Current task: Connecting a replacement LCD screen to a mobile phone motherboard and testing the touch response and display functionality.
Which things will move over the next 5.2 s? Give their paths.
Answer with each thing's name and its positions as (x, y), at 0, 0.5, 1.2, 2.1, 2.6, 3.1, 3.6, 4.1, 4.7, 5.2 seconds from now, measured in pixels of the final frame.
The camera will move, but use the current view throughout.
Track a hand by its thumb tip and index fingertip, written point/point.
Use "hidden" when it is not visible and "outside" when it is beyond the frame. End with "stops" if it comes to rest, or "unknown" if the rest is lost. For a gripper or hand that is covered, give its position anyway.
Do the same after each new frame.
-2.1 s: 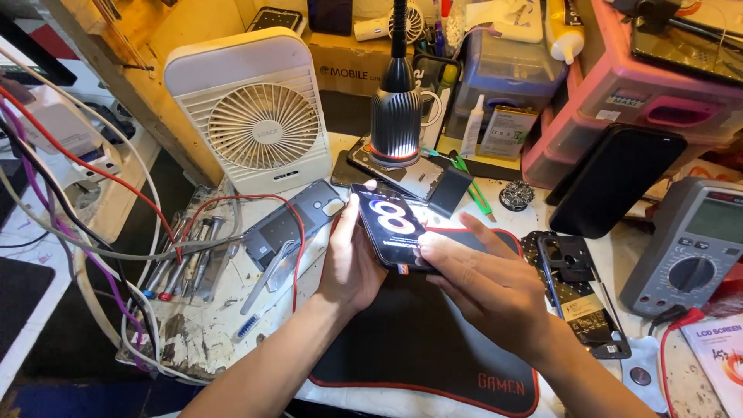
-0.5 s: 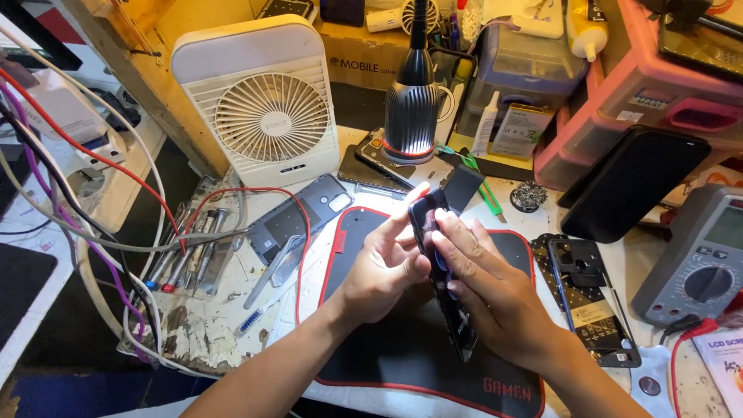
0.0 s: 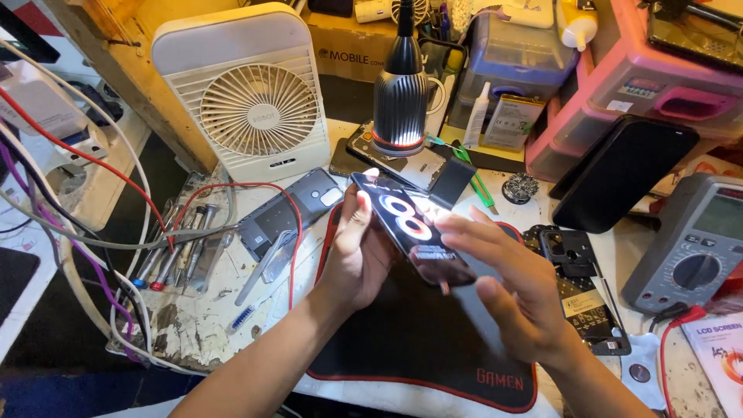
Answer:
phone with LCD SCREEN protective film: (409, 226) (411, 227) (410, 226) (410, 223) (419, 236) (436, 251) (435, 250) (432, 249) (429, 247) (421, 231)
left hand: (368, 200)/(379, 187) (374, 204)/(377, 195) (373, 207)/(374, 183) (403, 241)/(352, 193) (427, 271)/(371, 214) (440, 291)/(391, 214) (438, 290)/(388, 224) (439, 285)/(384, 222) (441, 282)/(381, 226) (408, 242)/(378, 175)
right hand: (474, 278)/(446, 236) (443, 286)/(453, 276) (444, 282)/(452, 275) (446, 258)/(445, 251) (438, 266)/(434, 260) (422, 297)/(430, 287) (424, 292)/(426, 298) (425, 287)/(432, 288) (430, 282)/(437, 290) (478, 274)/(466, 258)

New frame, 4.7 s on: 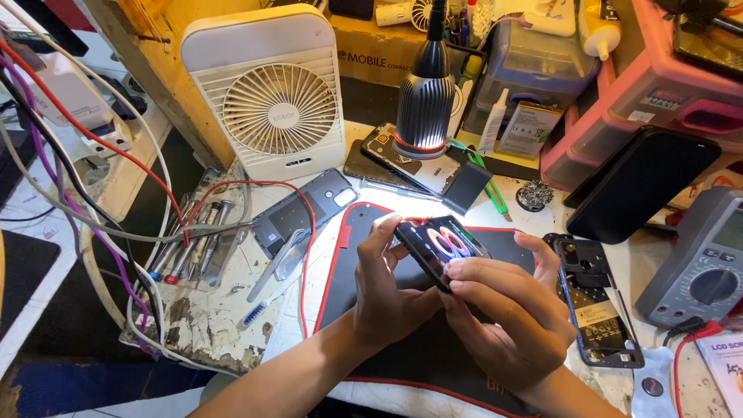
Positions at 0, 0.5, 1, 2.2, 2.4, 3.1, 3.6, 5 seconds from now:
phone with LCD SCREEN protective film: (449, 250) (439, 234) (424, 246) (423, 257) (425, 258) (439, 273) (447, 278) (459, 305)
left hand: (458, 286)/(401, 227) (427, 245)/(397, 177) (416, 213)/(449, 208) (432, 229)/(437, 214) (434, 230)/(437, 219) (454, 250)/(458, 229) (460, 260)/(465, 233) (462, 302)/(475, 260)
right hand: (449, 285)/(456, 293) (499, 279)/(486, 262) (467, 270)/(470, 302) (443, 301)/(479, 331) (443, 303)/(477, 330) (459, 285)/(492, 316) (472, 266)/(507, 301) (520, 290)/(518, 307)

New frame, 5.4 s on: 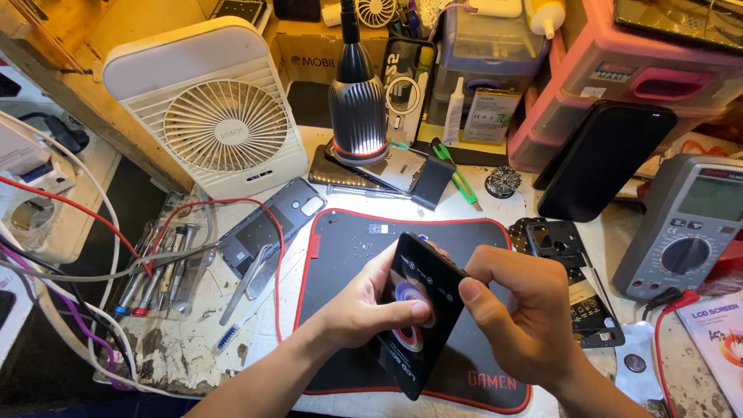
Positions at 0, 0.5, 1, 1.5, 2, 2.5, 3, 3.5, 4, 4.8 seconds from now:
phone with LCD SCREEN protective film: (417, 311) (421, 310) (426, 311) (423, 312) (426, 325) (429, 329) (424, 329) (421, 326) (420, 315) (510, 224)
left hand: (423, 309)/(442, 259) (436, 307)/(442, 267) (443, 307)/(436, 280) (438, 309)/(439, 276) (442, 322)/(456, 275) (444, 328)/(455, 288) (442, 326)/(450, 291) (436, 321)/(457, 272) (440, 317)/(436, 287) (424, 233)/(445, 267)
right hand: (467, 280)/(483, 312) (468, 263)/(508, 298) (450, 254)/(507, 279) (485, 218)/(473, 262) (442, 256)/(452, 262) (433, 249)/(465, 268) (449, 256)/(457, 266) (449, 256)/(442, 260) (440, 276)/(441, 261) (509, 219)/(515, 208)

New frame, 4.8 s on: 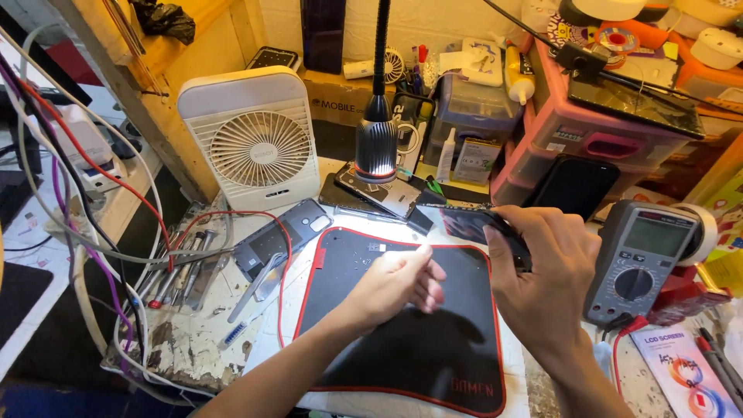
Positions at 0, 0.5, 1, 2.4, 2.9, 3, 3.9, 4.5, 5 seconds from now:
phone with LCD SCREEN protective film: (493, 232) (420, 221) (411, 228) (414, 236) (413, 234) (409, 233) (412, 233) (422, 237) (424, 237)
left hand: (424, 242)/(439, 274) (405, 202)/(414, 210) (406, 209)/(403, 213) (418, 221)/(403, 207) (417, 222)/(405, 208) (412, 219)/(402, 206) (415, 222)/(401, 199) (426, 232)/(415, 210) (427, 232)/(417, 211)
right hand: (493, 228)/(497, 220) (440, 256)/(451, 249) (445, 262)/(440, 271) (443, 251)/(453, 274) (444, 247)/(454, 272) (450, 259)/(444, 261) (446, 268)/(449, 272) (462, 246)/(450, 275) (453, 246)/(465, 281)

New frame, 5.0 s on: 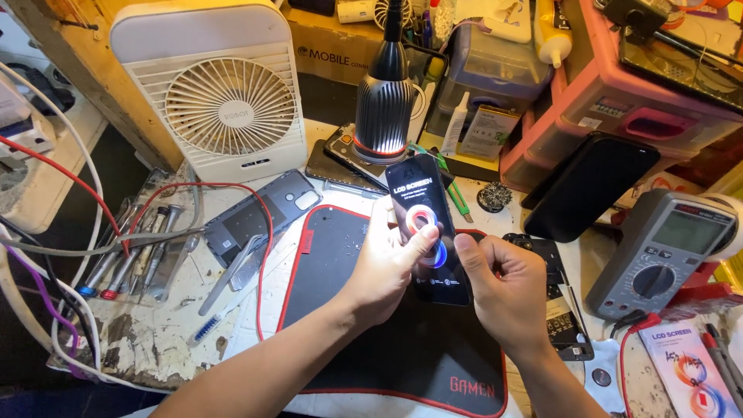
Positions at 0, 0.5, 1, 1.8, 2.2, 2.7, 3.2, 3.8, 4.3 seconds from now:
phone with LCD SCREEN protective film: (428, 231) (429, 232) (434, 238) (434, 238) (435, 247) (419, 238) (425, 241) (427, 244) (432, 250)
left hand: (434, 228)/(419, 198) (434, 229)/(420, 201) (440, 235)/(430, 203) (440, 236)/(429, 206) (453, 240)/(431, 218) (437, 231)/(416, 212) (449, 239)/(421, 215) (452, 242)/(423, 216) (455, 245)/(422, 218)
right hand: (464, 245)/(476, 285) (466, 239)/(476, 287) (478, 238)/(473, 290) (475, 258)/(460, 250) (459, 239)/(459, 261) (443, 224)/(448, 251) (445, 231)/(451, 257) (455, 227)/(454, 263) (456, 217)/(455, 268)

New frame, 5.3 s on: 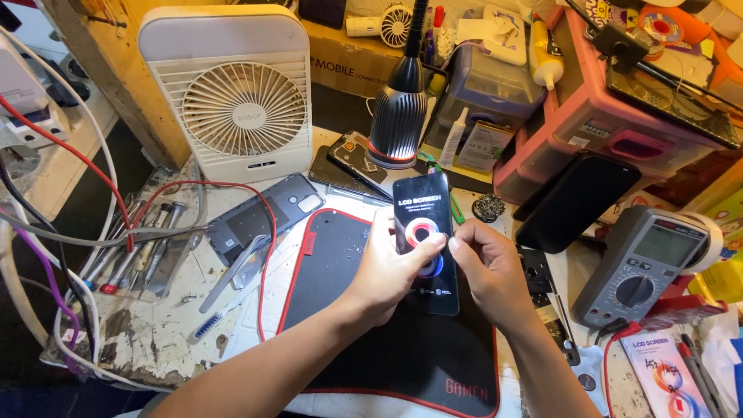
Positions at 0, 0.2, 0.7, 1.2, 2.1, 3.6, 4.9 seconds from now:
phone with LCD SCREEN protective film: (426, 243) (426, 242) (437, 254) (405, 226) (421, 234) (428, 245) (448, 268)
left hand: (450, 238)/(419, 213) (450, 236)/(420, 211) (461, 251)/(426, 219) (417, 212)/(395, 192) (434, 225)/(414, 199) (452, 241)/(415, 213) (458, 253)/(438, 251)
right hand: (455, 237)/(453, 260) (455, 248)/(455, 260) (465, 212)/(466, 268) (473, 286)/(428, 249) (490, 281)/(448, 227) (455, 247)/(452, 255) (470, 250)/(472, 268)

